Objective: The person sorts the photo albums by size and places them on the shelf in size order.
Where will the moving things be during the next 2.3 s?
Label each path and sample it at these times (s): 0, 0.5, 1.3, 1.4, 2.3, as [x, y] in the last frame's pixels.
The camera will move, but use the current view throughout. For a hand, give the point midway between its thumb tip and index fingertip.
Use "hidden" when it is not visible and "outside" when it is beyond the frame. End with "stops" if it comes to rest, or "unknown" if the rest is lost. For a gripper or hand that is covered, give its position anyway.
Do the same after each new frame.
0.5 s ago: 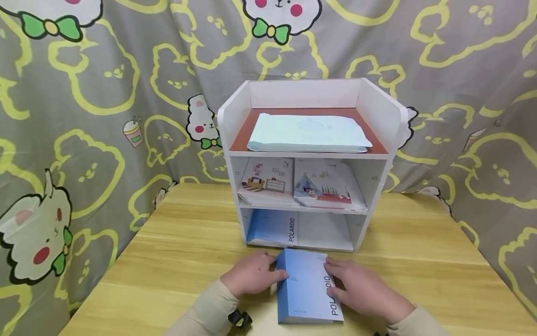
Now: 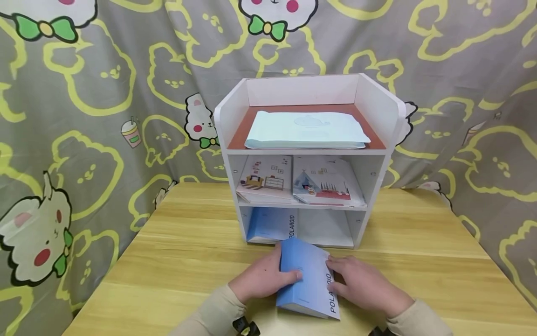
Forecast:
blue Polaroid photo album: [308, 279] [307, 257] [333, 234] [332, 232] [331, 230]
left hand: [292, 257] [287, 238] [317, 254] [315, 251] [319, 249]
right hand: [328, 275] [332, 269] [355, 246] [353, 246] [362, 245]

